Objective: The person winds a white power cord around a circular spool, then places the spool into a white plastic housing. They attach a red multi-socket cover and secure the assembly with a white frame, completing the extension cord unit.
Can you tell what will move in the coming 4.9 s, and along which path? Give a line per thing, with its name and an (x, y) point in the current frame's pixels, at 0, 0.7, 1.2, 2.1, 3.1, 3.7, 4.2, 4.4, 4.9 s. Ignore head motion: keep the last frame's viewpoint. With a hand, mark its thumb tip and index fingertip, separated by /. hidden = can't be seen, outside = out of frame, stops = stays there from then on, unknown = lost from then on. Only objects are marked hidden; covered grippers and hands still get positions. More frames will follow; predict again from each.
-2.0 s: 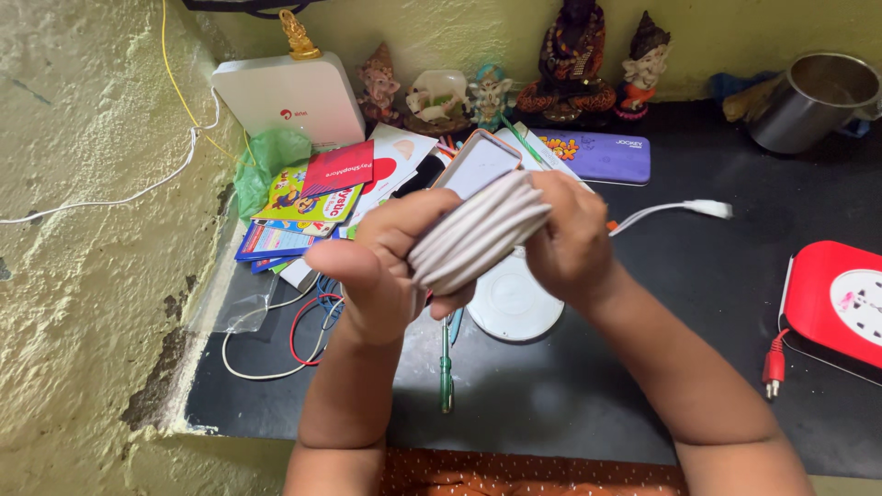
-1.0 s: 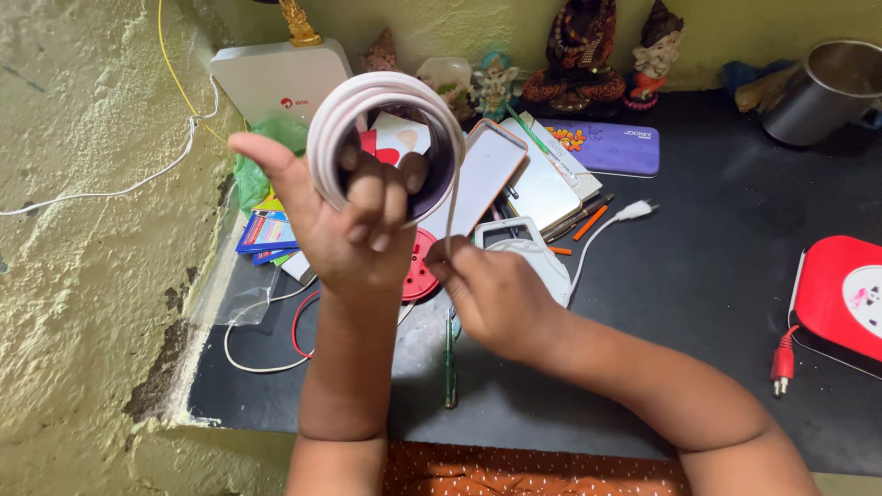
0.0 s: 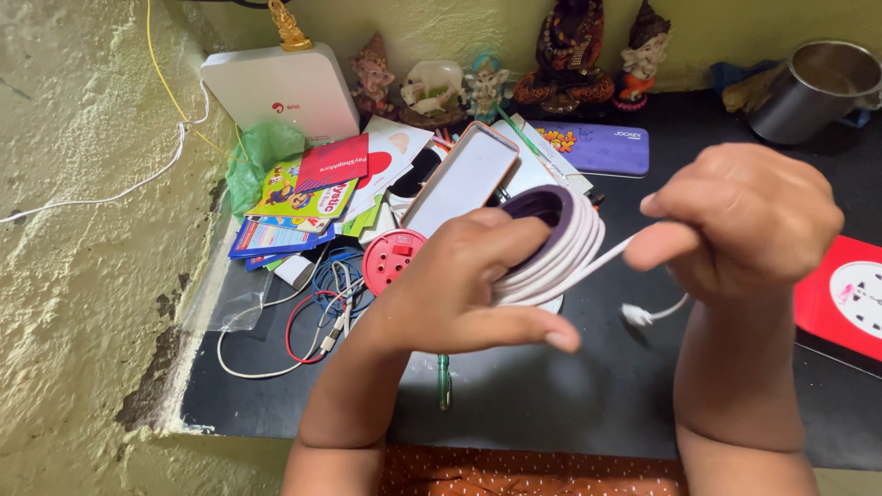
purple spool with white power cord: (546, 245) (384, 153) (489, 173) (329, 152) (537, 169) (552, 233) (516, 229) (559, 232) (505, 273)
left hand: (559, 352)/(516, 274) (249, 169)/(390, 119) (514, 226)/(489, 199) (184, 150)/(280, 155) (498, 186)/(525, 192) (529, 247)/(547, 258) (502, 257)/(523, 235) (533, 262)/(546, 239) (537, 276)/(509, 230)
right hand: (616, 253)/(656, 196) (424, 277)/(424, 259) (540, 240)/(547, 222) (671, 231)/(671, 211) (540, 271)/(535, 264) (619, 213)/(585, 205) (582, 241)/(549, 193) (600, 253)/(578, 195) (514, 288)/(499, 261)

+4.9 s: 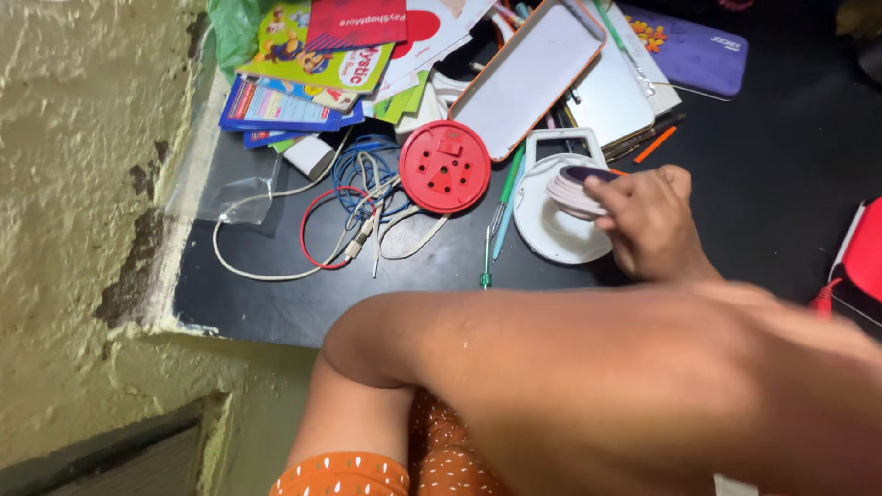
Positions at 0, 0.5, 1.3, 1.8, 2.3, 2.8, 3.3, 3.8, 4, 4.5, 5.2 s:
purple spool with white power cord: (584, 192) (622, 215) (653, 182) (599, 216) (584, 213) (590, 214) (585, 234) stops
red round multi-socket cover: (444, 167) (444, 167) (444, 167) (444, 167) (444, 167) (444, 167) (488, 189) (470, 188) (476, 179) (584, 198) (624, 204)
left hand: (793, 242)/(738, 160) (734, 232)/(708, 173) (670, 187)/(722, 135) (599, 262)/(599, 238) (596, 260)/(591, 247) (591, 277)/(598, 240) (495, 170)/(480, 146) (450, 157)/(445, 143) (457, 150)/(455, 139) (535, 170)/(547, 165) (552, 183)/(563, 170)
right hand: (597, 212)/(593, 179) (623, 247)/(603, 234) (696, 214)/(699, 181) (647, 254)/(631, 230) (643, 227)/(643, 208) (656, 213)/(650, 200) (660, 219)/(655, 206) (652, 215)/(651, 205) (657, 212)/(655, 200) (618, 255)/(645, 194) (648, 221)/(648, 208)

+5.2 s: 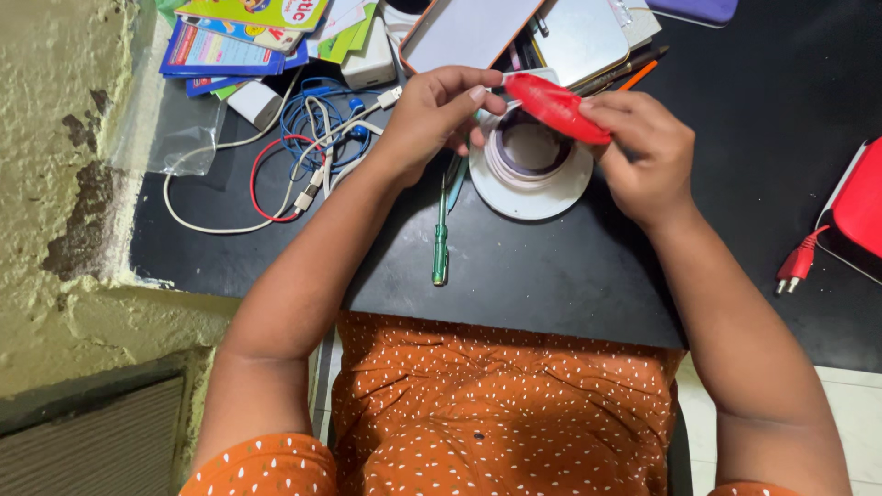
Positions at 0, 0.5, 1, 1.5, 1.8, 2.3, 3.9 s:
red round multi-socket cover: (557, 109) (585, 88) (538, 119) (526, 135) (527, 136) (523, 139) (524, 147)
left hand: (483, 94)/(498, 80) (488, 117)/(491, 108) (493, 91)/(486, 123) (498, 119)/(474, 140) (493, 116)/(472, 138) (477, 111)/(456, 131) (475, 142)/(457, 154)
right hand: (588, 130)/(586, 114) (598, 117)/(601, 111) (581, 142)/(564, 121) (570, 166)/(546, 142) (556, 185)/(542, 156) (547, 179)/(550, 126) (527, 215)/(529, 120)

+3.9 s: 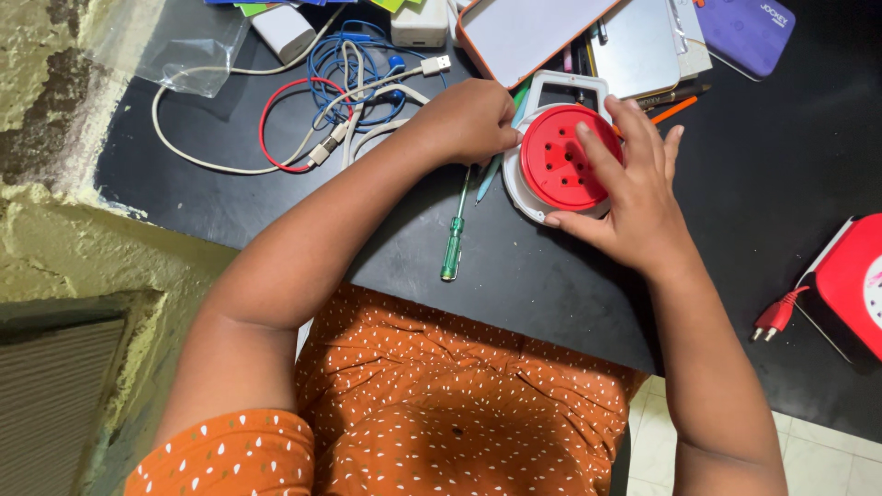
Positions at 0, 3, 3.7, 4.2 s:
white round housing base with handle: (554, 176) (577, 162) stops
white ring frame with handle: hidden hidden (640, 105) (705, 98)
right hand: (549, 224)/(579, 131) (667, 139)/(671, 93) (710, 124)/(712, 83) (751, 118)/(737, 78)

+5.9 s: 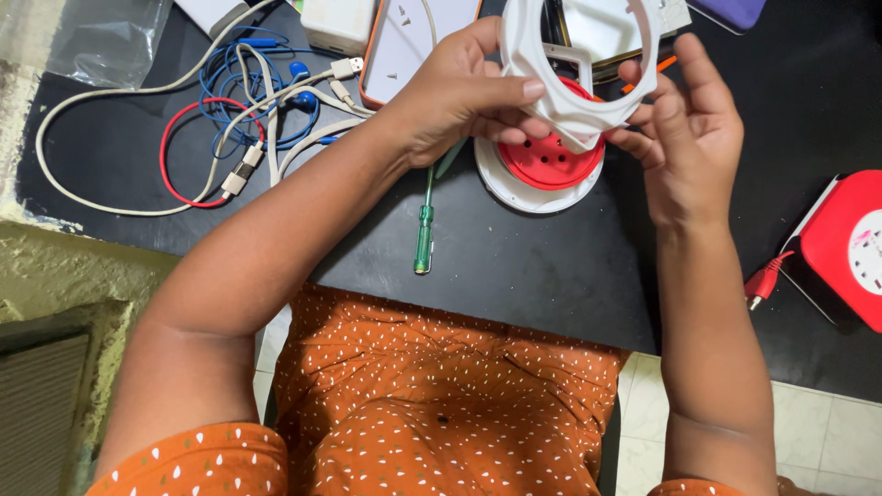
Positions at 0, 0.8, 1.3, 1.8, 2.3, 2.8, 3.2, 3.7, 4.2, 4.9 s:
white ring frame with handle: (579, 58) (555, 105) (565, 102) (553, 117) (554, 120) (544, 127) (544, 126) (542, 127) (548, 129) (545, 136)
left hand: (539, 81)/(544, 53) (522, 108)/(477, 170) (518, 81)/(480, 164) (515, 105)/(471, 179) (510, 111)/(468, 179) (498, 131)/(463, 183) (490, 145)/(471, 180) (492, 154)/(476, 184) (484, 170)/(464, 193) (492, 177)/(446, 188)
right hand: (669, 91)/(683, 40) (624, 109)/(610, 88) (640, 98)/(615, 83) (621, 118)/(607, 98) (617, 125)/(607, 102) (604, 142)/(605, 109) (601, 145)/(604, 115) (577, 167)/(585, 130) (551, 210)/(556, 181) (548, 219)/(544, 180)

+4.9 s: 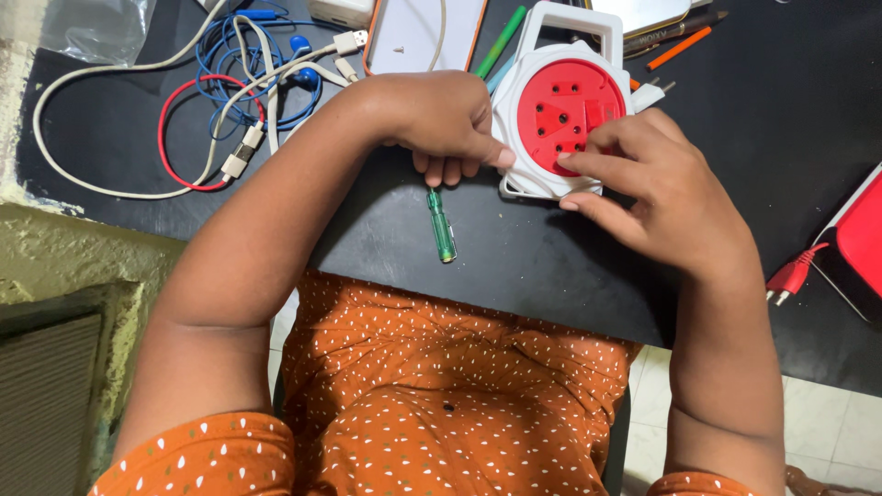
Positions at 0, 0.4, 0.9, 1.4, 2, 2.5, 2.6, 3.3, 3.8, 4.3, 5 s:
white round housing base with handle: hidden hidden hidden hidden hidden outside outside (609, 105) (598, 123) (595, 133) (589, 151)
red round multi-socket cover: (571, 117) (568, 123) (569, 124) (574, 124) (577, 121) (613, 89) (612, 96) hidden hidden hidden hidden
white ring frame with handle: (566, 114) (563, 120) (565, 122) (569, 120) (572, 115) (625, 52) (626, 48) (500, 205) (502, 215) (505, 222) (497, 230)
left hand: (508, 159)/(459, 171) (516, 142)/(461, 165) (522, 119)/(464, 155) (525, 122)/(469, 151) (525, 134)/(476, 146) (535, 100)/(512, 59) (529, 97)/(520, 44) (495, 32)/outside (512, 86)/outside (529, 102)/(536, 20) (528, 128)/(539, 35)
right hand: (568, 206)/(565, 163) (576, 184)/(578, 146) (629, 130)/(635, 101) (634, 128)/(652, 108) (625, 135)/(674, 74) (666, 118)/(823, 66) (662, 125)/(818, 60) (597, 152)/(603, 152) (632, 127)/(800, 48) (644, 135)/(693, 22) (616, 172)/(646, 58)

